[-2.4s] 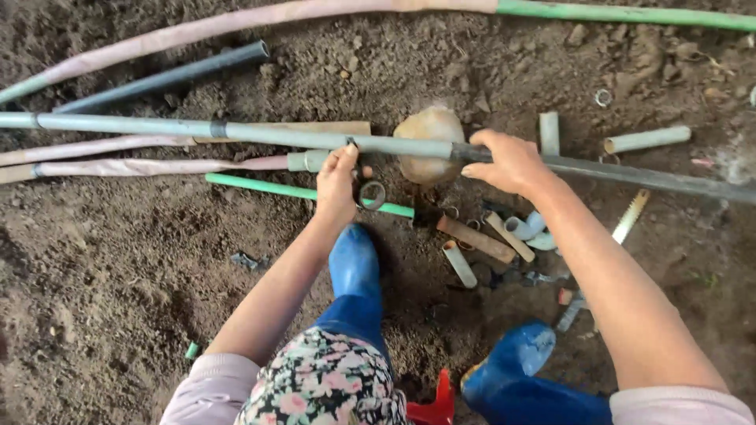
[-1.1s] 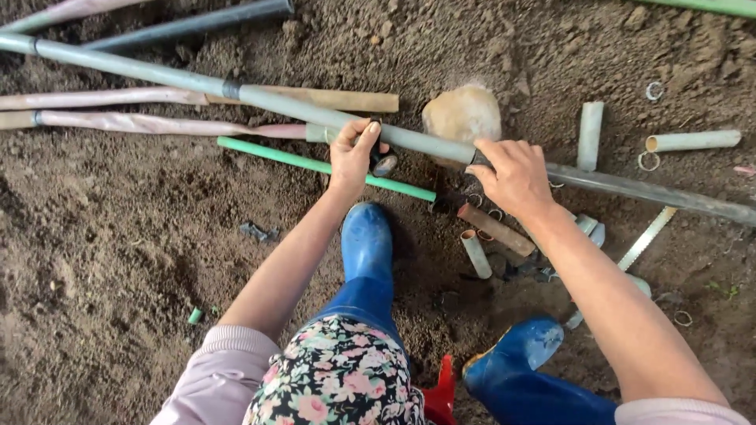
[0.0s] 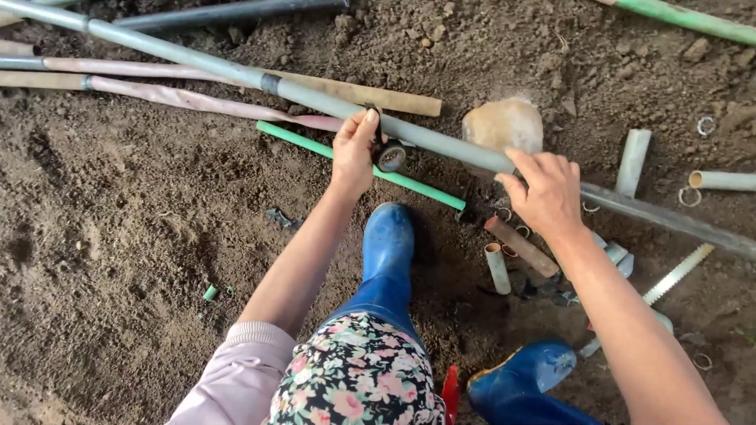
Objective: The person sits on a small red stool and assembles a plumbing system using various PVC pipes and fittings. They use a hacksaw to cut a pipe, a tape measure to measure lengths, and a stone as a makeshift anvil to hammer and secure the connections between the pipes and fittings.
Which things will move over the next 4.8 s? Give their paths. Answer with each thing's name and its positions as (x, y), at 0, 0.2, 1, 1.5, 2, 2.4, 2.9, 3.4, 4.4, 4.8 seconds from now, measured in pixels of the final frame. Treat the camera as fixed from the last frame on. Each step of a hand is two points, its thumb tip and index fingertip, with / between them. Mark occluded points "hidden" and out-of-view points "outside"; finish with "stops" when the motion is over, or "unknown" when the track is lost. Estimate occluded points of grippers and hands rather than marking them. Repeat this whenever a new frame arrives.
long light grey PVC pipe with taped joints: (270, 83) (279, 77) (296, 83) stops
long dark grey pipe: (644, 211) (665, 210) stops
roll of black electrical tape: (391, 157) (394, 147) (454, 203) (455, 227) (447, 232) (452, 231) (475, 216) (477, 199) (477, 191) (486, 190)
left hand: (374, 112)/(376, 117) (378, 107)/(379, 113) (461, 166)/(457, 169) (467, 189)/(463, 194) (464, 190)/(459, 195) (477, 206)/(470, 205) (480, 233)/(477, 193) (473, 217)/(465, 212) (478, 207)/(470, 208) (482, 201)/(477, 204)
right hand: (498, 177)/(508, 154) (504, 164)/(515, 147) (454, 186)/(465, 174) (468, 205)/(469, 200) (520, 174)/(527, 157) (474, 197)/(475, 196) (516, 171)/(510, 173) (519, 174)/(511, 178) (502, 185)/(496, 187) (511, 186)/(502, 183)

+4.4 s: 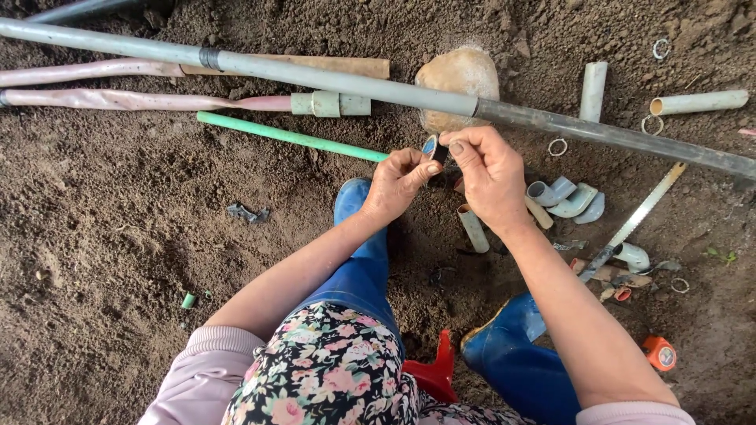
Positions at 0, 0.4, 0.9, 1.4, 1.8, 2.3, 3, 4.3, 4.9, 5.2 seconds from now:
long light grey PVC pipe with taped joints: (209, 58) (209, 58) (209, 58) (209, 58) (209, 58) (209, 58) (191, 59) (179, 72) (184, 56) (194, 55)
long dark grey pipe: (628, 138) (628, 138) (628, 138) (628, 138) (628, 138) (628, 138) (627, 148) (631, 163) (623, 138) (614, 134)
roll of black electrical tape: (435, 150) (443, 147) (446, 156) (435, 167) (444, 174) (439, 186) (426, 188) (439, 184) (442, 188) (443, 181)
left hand: (440, 168)/(433, 170) (442, 161)/(439, 165) (461, 173)/(459, 164) (450, 180)/(435, 179) (462, 201)/(445, 178) (461, 159)/(459, 163) (441, 139)/(436, 149) (469, 137)/(469, 131) (462, 155)/(455, 163) (457, 151)/(455, 154)
right hand: (456, 140)/(449, 143) (465, 138)/(455, 138) (451, 144)/(445, 145) (456, 145)/(450, 151) (486, 119)/(484, 123) (461, 134)/(459, 143) (487, 141)/(485, 118) (477, 146)/(465, 116) (483, 129)/(476, 111) (478, 111)/(483, 110)

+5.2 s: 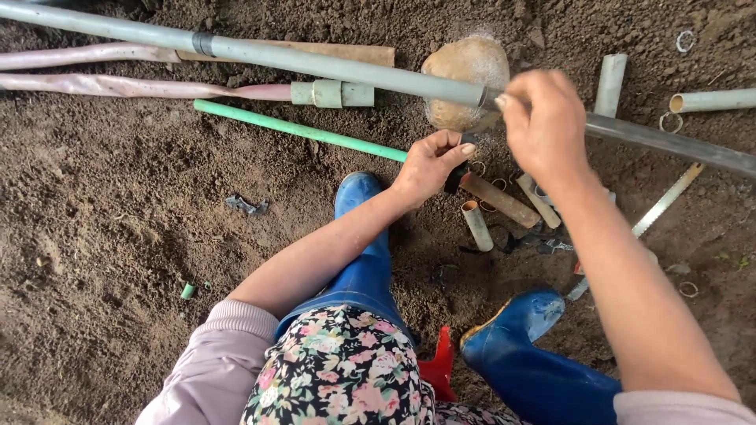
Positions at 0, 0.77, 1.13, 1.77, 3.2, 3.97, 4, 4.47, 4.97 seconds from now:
roll of black electrical tape: (455, 178) (449, 174) (446, 177) (480, 171) hidden hidden hidden hidden hidden
left hand: (471, 147)/(469, 151) (457, 137)/(460, 134) (459, 143)/(460, 136) (490, 192)/(488, 149) outside (412, 143)/(390, 135) (416, 146)/(394, 137) (543, 180)/(525, 132) (408, 12)/(471, 5)
right hand: (496, 108)/(501, 106) (491, 129)/(498, 95) (494, 114)/(500, 88) (520, 110)/(523, 106) unknown

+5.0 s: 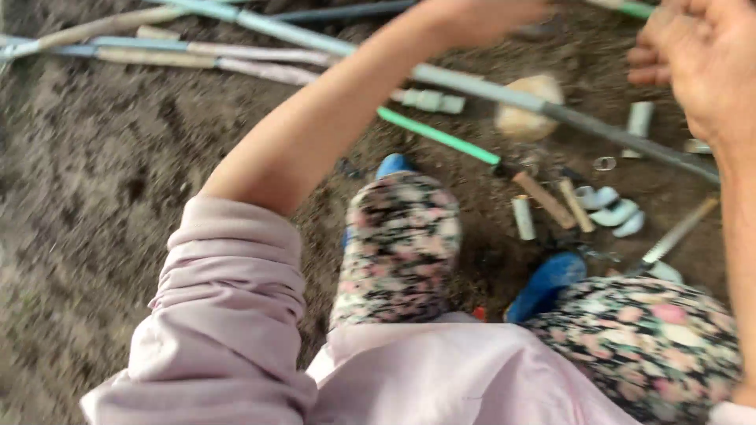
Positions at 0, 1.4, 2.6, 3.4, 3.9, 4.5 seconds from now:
long dark grey pipe: (656, 151) (691, 163) (711, 146) stops
left hand: (510, 21)/(547, 21) (494, 119)/(499, 91) (500, 122)/(504, 110) (503, 126)/(504, 115) (500, 127)/(507, 108) (501, 125)/(512, 107)
right hand: (652, 12)/(653, 22) (612, 152)/(627, 115) (540, 145)/(554, 145) (548, 147)/(559, 157) (547, 141)/(561, 131) (545, 142)/(557, 147)

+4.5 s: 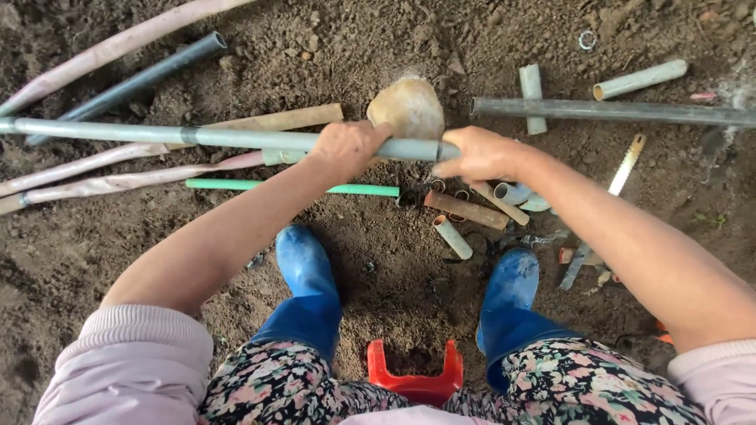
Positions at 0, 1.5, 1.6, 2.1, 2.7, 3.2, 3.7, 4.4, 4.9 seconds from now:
long light grey PVC pipe with taped joints: (189, 136) (180, 121) (179, 120) (178, 120) stops
short light grey pipe connector insert: (449, 151) (440, 129) (439, 126) (445, 122) (445, 121) (441, 114) (445, 120) (435, 121) (432, 121)
left hand: (380, 159)/(383, 134) (384, 146)/(384, 113) (384, 145)/(384, 111) (387, 144)/(386, 112) (386, 143)/(377, 115) (384, 128)/(378, 107) (381, 141)/(372, 118) (379, 138)/(373, 115) (376, 132)/(365, 114)
right hand: (432, 174)/(449, 171) (440, 110)/(442, 129) (440, 109)/(443, 124) (438, 121)/(439, 115) (437, 121)/(440, 117) (445, 100)/(440, 127) (431, 126)/(439, 120) (427, 116)/(435, 128) (427, 111)/(430, 125)

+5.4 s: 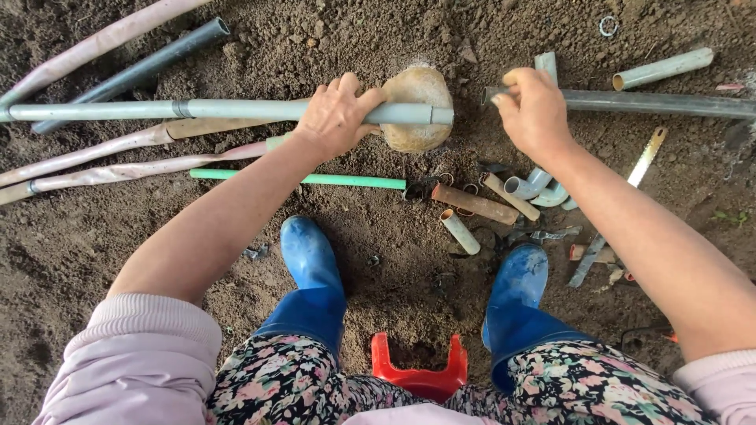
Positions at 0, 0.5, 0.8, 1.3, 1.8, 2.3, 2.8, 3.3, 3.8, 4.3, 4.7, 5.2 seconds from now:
long light grey PVC pipe with taped joints: (181, 109) (191, 118) (209, 133) (191, 172) (208, 150) (221, 148) (209, 144) (185, 146) (190, 154) (185, 142) (186, 134) (191, 120)
long dark grey pipe: (632, 102) (630, 113) (620, 125) (643, 129) (602, 88) (577, 93) (623, 88) (630, 107) (630, 104) (631, 108) stops
short light grey pipe connector insert: (442, 116) (444, 121) (481, 132) (493, 124) (497, 136) (487, 135) (479, 135) (452, 92) (453, 98) (456, 105) (460, 108) hidden
left hand: (376, 126)/(378, 99) (386, 133)/(397, 105) (421, 144)/(422, 118) (427, 147)/(423, 120) (440, 157)/(441, 122) (425, 167)/(437, 126) (356, 152)/(353, 137) (333, 129)/(325, 112) (334, 135)/(332, 114) (337, 135)/(335, 112) (344, 134)/(340, 116) (345, 128)/(343, 110)
right hand: (495, 97)/(501, 86) (535, 119)/(524, 109) (506, 135)/(502, 113) (504, 139)/(503, 116) (518, 90)/(519, 79) (449, 169)/(446, 142) (475, 116)/(488, 71) (524, 118)/(520, 97) (527, 116)/(522, 93) (525, 121)/(521, 96) (526, 123)/(518, 98) (521, 124)/(517, 107)

